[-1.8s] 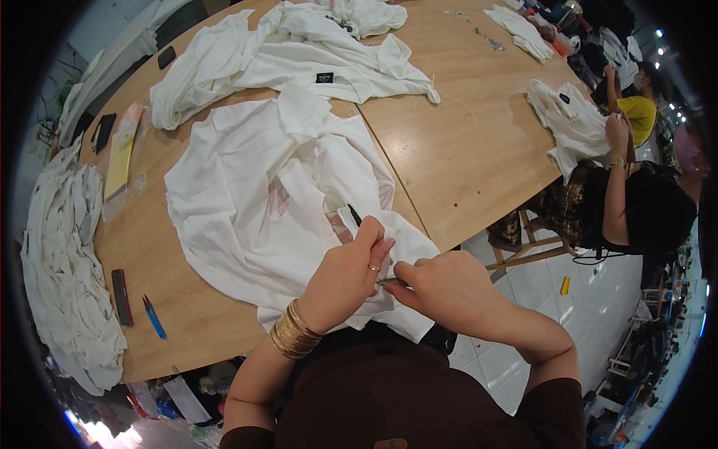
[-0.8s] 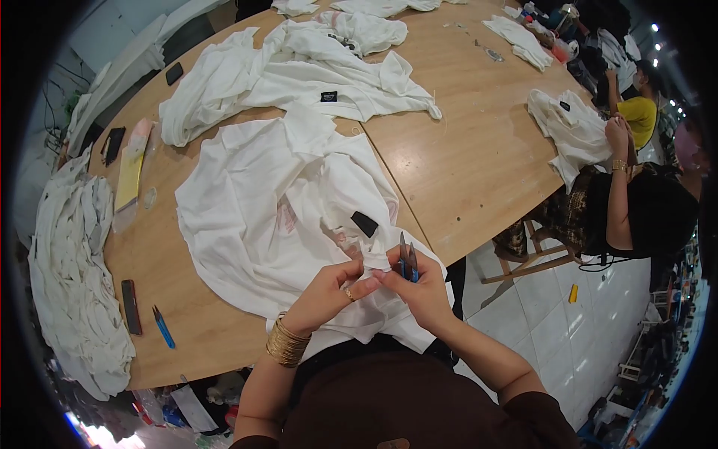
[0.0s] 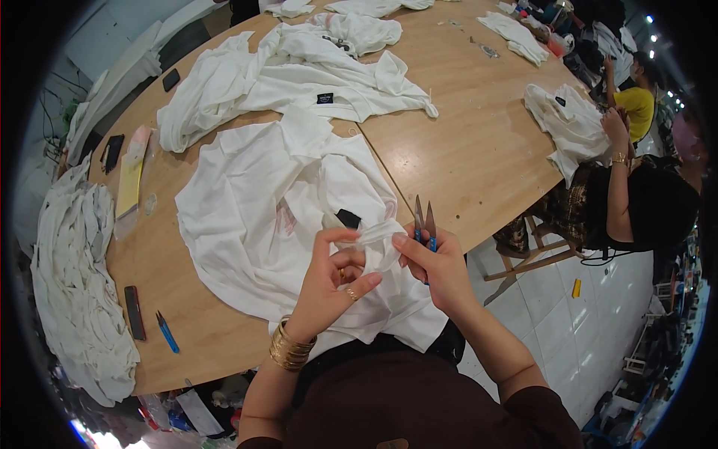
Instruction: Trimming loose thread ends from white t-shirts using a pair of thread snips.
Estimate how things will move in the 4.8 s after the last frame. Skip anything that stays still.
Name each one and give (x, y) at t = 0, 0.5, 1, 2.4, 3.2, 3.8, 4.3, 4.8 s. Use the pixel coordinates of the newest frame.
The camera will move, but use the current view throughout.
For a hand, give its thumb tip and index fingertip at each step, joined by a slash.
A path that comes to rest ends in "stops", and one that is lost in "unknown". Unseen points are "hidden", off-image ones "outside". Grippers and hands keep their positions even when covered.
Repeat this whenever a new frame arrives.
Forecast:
white t-shirt with pink print: (297, 229) (303, 225) (304, 224) (310, 221) stops
blue thread snips: (425, 227) (437, 219) (442, 256) (426, 296) (421, 296) (414, 316) (431, 294) (419, 289)
left hand: (378, 270)/(366, 258) (392, 276)/(378, 270) (386, 267)/(384, 272) (400, 267)/(381, 269) (403, 258)/(383, 259) (394, 244)/(378, 247) (398, 256)/(391, 252) (402, 265)/(397, 257)
right hand: (396, 235)/(399, 243) (401, 226)/(404, 234) (419, 256)/(432, 244) (415, 300)/(422, 298) (393, 304)/(407, 300) (401, 318)/(403, 311) (419, 306)/(426, 292) (414, 300)/(426, 289)

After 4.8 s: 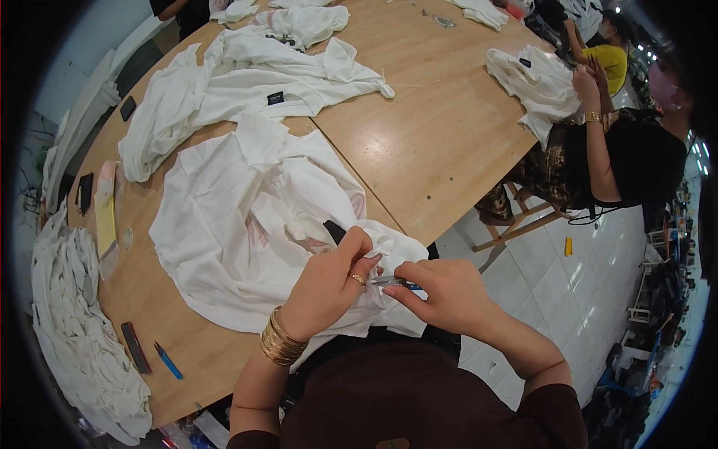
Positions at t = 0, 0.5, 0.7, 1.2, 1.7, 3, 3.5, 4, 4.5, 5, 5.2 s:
blue thread snips: (395, 282) (393, 283) (392, 283) (393, 284) (407, 282) (378, 320) (392, 317) (401, 307) (404, 284) (399, 287) (396, 286)
left hand: (372, 260)/(365, 253) (373, 261)/(367, 252) (372, 259)/(366, 252) (373, 256)/(363, 252) (361, 248)/(351, 248) (346, 247)/(341, 243) (352, 277)/(349, 271) (364, 265)/(369, 250) (368, 265)/(369, 259) (370, 268)/(369, 264) (371, 267)/(364, 266)
right hand: (391, 294)/(402, 281) (390, 294)/(404, 283) (385, 293)/(400, 282) (382, 294)/(394, 283) (392, 290)/(407, 284) (360, 310)/(367, 296) (377, 324)/(375, 311) (389, 312)/(392, 295) (396, 296)/(407, 284) (388, 295)/(400, 286) (389, 295)/(409, 287)

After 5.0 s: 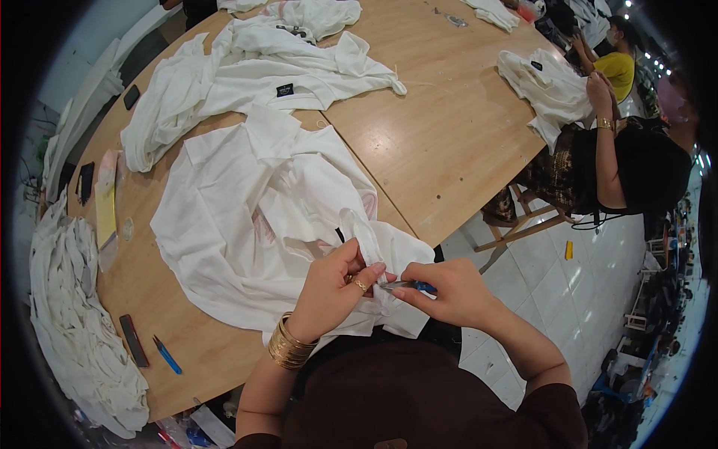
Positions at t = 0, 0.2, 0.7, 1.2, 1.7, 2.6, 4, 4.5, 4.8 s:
blue thread snips: (408, 286) (405, 285) (408, 286) (410, 287) (406, 297) (399, 280) (411, 275) stops
left hand: (380, 267)/(379, 263) (381, 266)/(373, 265) (383, 265)/(370, 267) (378, 254)/(367, 258) (360, 235)/(350, 241) (379, 248)/(366, 251) (379, 262)/(374, 244) (369, 255)/(370, 251) (369, 256)/(372, 251)
right hand: (397, 295)/(409, 286) (398, 295)/(418, 287) (398, 295)/(419, 286) (388, 298)/(399, 284) (384, 304)/(393, 297) (397, 293)/(409, 279) (383, 287)/(377, 282) (389, 287)/(383, 284) (389, 288)/(385, 284)

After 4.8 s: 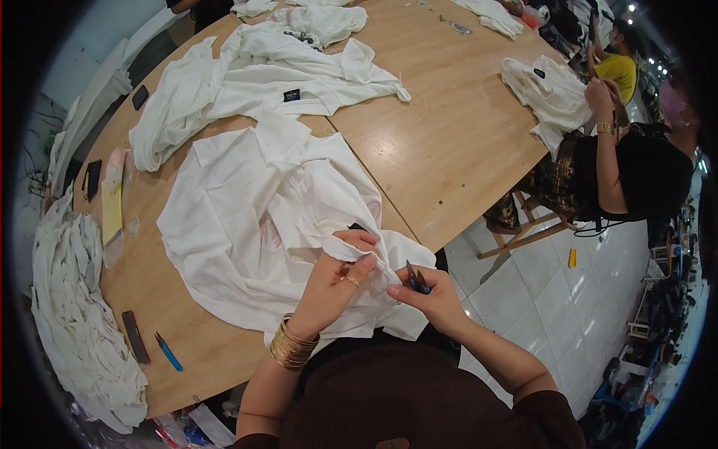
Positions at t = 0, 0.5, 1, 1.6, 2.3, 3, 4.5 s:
left hand: (370, 258)/(374, 254) (387, 257)/(383, 247) (390, 259)/(387, 249) (380, 251)/(382, 248) (379, 254)/(382, 250) (378, 253)/(380, 249) (374, 241)/(366, 256)
right hand: (389, 290)/(386, 286) (410, 289)/(421, 272) (406, 285)/(421, 272) (410, 280)/(428, 268) (410, 278)/(427, 266) (406, 285)/(418, 269) (403, 275)/(415, 271)

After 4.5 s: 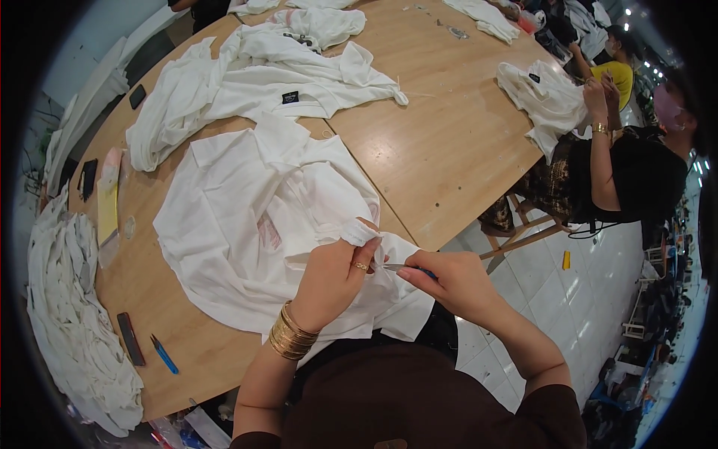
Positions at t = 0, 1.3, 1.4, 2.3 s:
left hand: (373, 242)/(365, 257) (387, 248)/(381, 243) (384, 246)/(378, 244) (368, 224)/(362, 232)

